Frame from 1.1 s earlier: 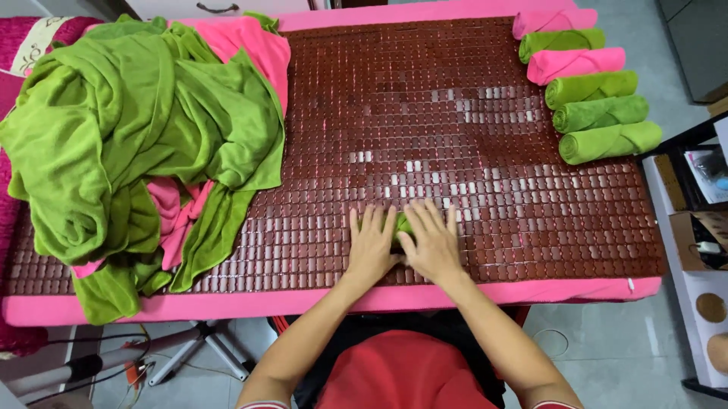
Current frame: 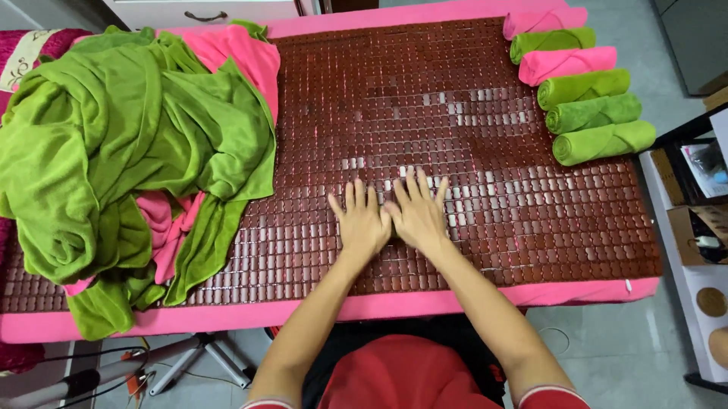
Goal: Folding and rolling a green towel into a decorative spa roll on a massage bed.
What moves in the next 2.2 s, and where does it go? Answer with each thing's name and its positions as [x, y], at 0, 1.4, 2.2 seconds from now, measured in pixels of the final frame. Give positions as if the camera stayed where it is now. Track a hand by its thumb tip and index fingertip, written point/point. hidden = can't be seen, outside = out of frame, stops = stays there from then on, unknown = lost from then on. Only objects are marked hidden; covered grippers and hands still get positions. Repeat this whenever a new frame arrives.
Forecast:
rolled green towel: [392, 223] [391, 235] [395, 238]
left hand: [384, 213]/[371, 190] [369, 265]/[371, 223] [380, 265]/[380, 219]
right hand: [384, 206]/[396, 186] [417, 253]/[410, 221] [411, 264]/[397, 217]

